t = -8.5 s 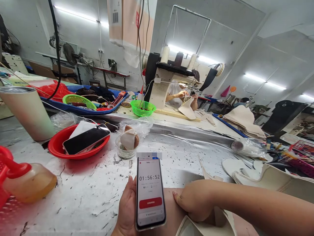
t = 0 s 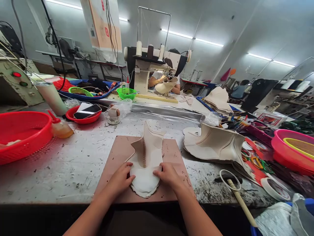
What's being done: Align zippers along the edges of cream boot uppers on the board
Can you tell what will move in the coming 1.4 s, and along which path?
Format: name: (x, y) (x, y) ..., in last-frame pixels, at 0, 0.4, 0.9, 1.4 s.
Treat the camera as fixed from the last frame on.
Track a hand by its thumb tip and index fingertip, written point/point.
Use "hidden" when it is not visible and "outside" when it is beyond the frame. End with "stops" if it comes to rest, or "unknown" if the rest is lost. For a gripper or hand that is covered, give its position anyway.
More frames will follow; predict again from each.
left hand: (133, 175)/(131, 180) (133, 174)/(133, 175) (133, 177)/(133, 180) (140, 194)/(145, 183)
right hand: (154, 172)/(157, 173) (155, 172)/(158, 174) (158, 176)/(157, 179) (152, 172)/(151, 172)

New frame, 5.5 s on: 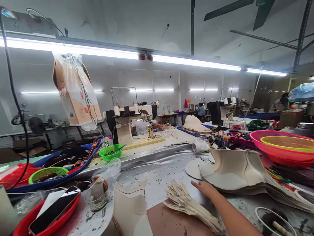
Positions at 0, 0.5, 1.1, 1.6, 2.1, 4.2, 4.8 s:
large bundle of cream zippers: (190, 206) (190, 194) (213, 206) (213, 206) (213, 206) (208, 193) (211, 204)
right hand: (191, 181)/(195, 188) (202, 198)/(198, 198) (208, 231)/(210, 234) outside outside outside/(267, 213) outside

